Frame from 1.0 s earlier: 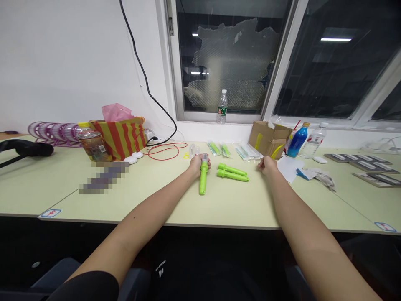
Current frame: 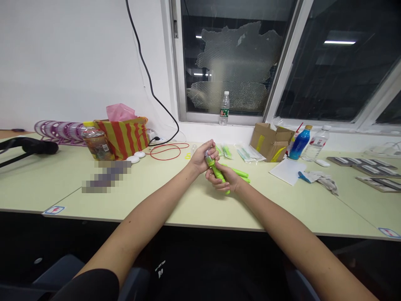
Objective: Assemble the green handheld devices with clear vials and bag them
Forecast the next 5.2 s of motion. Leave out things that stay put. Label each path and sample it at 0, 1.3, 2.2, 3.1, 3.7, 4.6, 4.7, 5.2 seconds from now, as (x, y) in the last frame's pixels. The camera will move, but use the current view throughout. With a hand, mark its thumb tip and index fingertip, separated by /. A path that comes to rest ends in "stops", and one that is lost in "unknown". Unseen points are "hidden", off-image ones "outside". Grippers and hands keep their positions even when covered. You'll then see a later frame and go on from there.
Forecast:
green handheld device: (219, 175) (216, 167) (218, 168) (223, 175) (219, 172) (216, 162) (217, 159) (225, 160)
clear plastic vial cap: (207, 156) (207, 158) (208, 157) (209, 155) (209, 156) (207, 154) (209, 153) (215, 146)
left hand: (213, 139)/(213, 145) (210, 145)/(205, 150) (212, 145)/(208, 148) (215, 143)/(213, 148) (212, 145)/(209, 147) (210, 142)/(206, 147) (212, 142)/(206, 146) (222, 150)/(219, 144)
right hand: (213, 162)/(207, 177) (209, 169)/(212, 172) (208, 168)/(213, 168) (219, 159)/(211, 172) (210, 164)/(213, 170) (216, 165)/(217, 162) (219, 164)/(218, 161) (222, 162)/(223, 158)

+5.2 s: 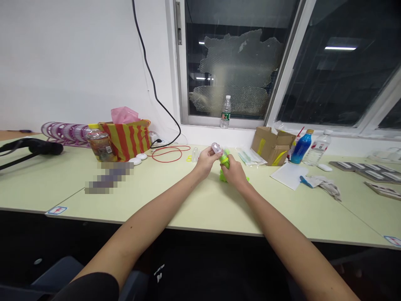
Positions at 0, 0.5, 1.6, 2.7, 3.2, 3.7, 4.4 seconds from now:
clear plastic vial cap: (216, 149) (220, 148) (204, 149) (199, 157) stops
left hand: (223, 153)/(220, 147) (225, 155)/(224, 149) (219, 150)/(216, 148) (199, 158)/(199, 159) (200, 158)/(200, 158) (201, 158)/(200, 157) (194, 155)/(192, 154)

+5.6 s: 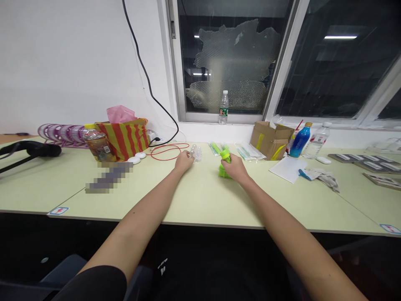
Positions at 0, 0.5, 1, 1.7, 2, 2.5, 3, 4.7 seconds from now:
left hand: (193, 157)/(191, 155) (222, 160)/(223, 149) (226, 163)/(224, 161) (223, 159)/(223, 161) (223, 155)/(222, 157) (213, 153)/(213, 149) (225, 160)/(226, 156) (203, 147)/(203, 149)

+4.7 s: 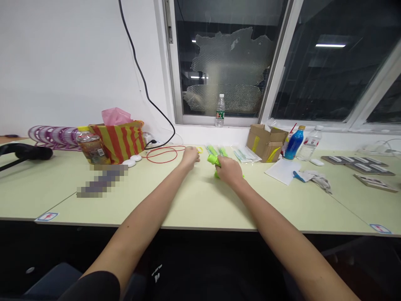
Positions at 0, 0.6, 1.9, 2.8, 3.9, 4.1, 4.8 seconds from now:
green handheld device: (216, 161) (226, 158) (230, 158) (236, 155) (227, 167) stops
small yellow plastic piece: (200, 150) (213, 158) (183, 161) stops
left hand: (200, 150)/(199, 152) (214, 152)/(212, 157) (182, 165)/(184, 165) (183, 165)/(182, 163) (178, 163)/(180, 161) stops
right hand: (220, 165)/(219, 164) (218, 160)/(219, 157) (224, 158)/(226, 160) (235, 154)/(235, 160) (228, 165)/(226, 163) stops

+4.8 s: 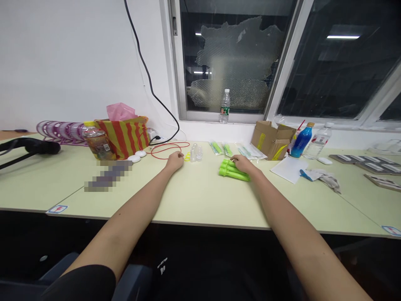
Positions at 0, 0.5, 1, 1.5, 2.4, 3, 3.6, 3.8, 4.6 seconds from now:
green handheld device with clear vial: (227, 150) (227, 150) (227, 150) (227, 150) (227, 150) (225, 149) (244, 137) (241, 138) (218, 167)
clear plastic bag with green label: (228, 151) (228, 151) (228, 151) (228, 151) (228, 151) (225, 150) (244, 137) (241, 138) (214, 165)
left hand: (182, 159)/(184, 157) (182, 159)/(184, 157) (181, 159)/(184, 157) (181, 158)/(184, 157) (178, 155)/(182, 153) (180, 155)/(184, 153) (184, 151)/(189, 150) (202, 151)/(201, 146) (212, 159)/(211, 157)
right hand: (235, 161)/(230, 160) (233, 161)/(231, 158) (234, 162)/(230, 162) (235, 163)/(230, 164) (235, 162)/(230, 161) (223, 154)/(230, 149) (252, 142)/(251, 142) (256, 145)/(252, 141) (220, 174)/(221, 168)

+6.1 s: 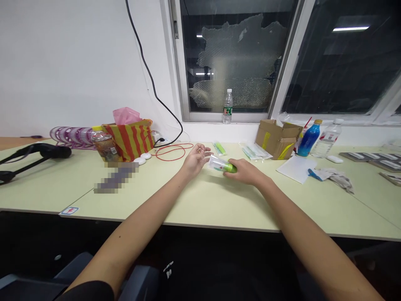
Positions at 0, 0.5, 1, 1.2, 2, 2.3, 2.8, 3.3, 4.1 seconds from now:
green handheld device with clear vial: (228, 167) (230, 166) (231, 166) (231, 166) (219, 156) (201, 149) (197, 173) (206, 185) (221, 173)
clear plastic bag with green label: (222, 166) (225, 165) (225, 164) (226, 164) (230, 161) (232, 160) (262, 154) (255, 137) (240, 146)
left hand: (208, 151)/(203, 151) (214, 162)/(210, 151) (211, 159)/(214, 159) (213, 161)/(215, 159) (199, 145)/(199, 144) (179, 140)/(180, 140) (196, 152)/(196, 150) (206, 162)/(207, 160) (207, 149)/(208, 151)
right hand: (225, 174)/(231, 172) (228, 172)/(234, 170) (228, 172)/(235, 170) (228, 172)/(234, 169) (230, 171)/(238, 168) (233, 168)/(238, 166) (261, 149)/(261, 153) (255, 138)/(259, 138) (222, 164)/(220, 168)

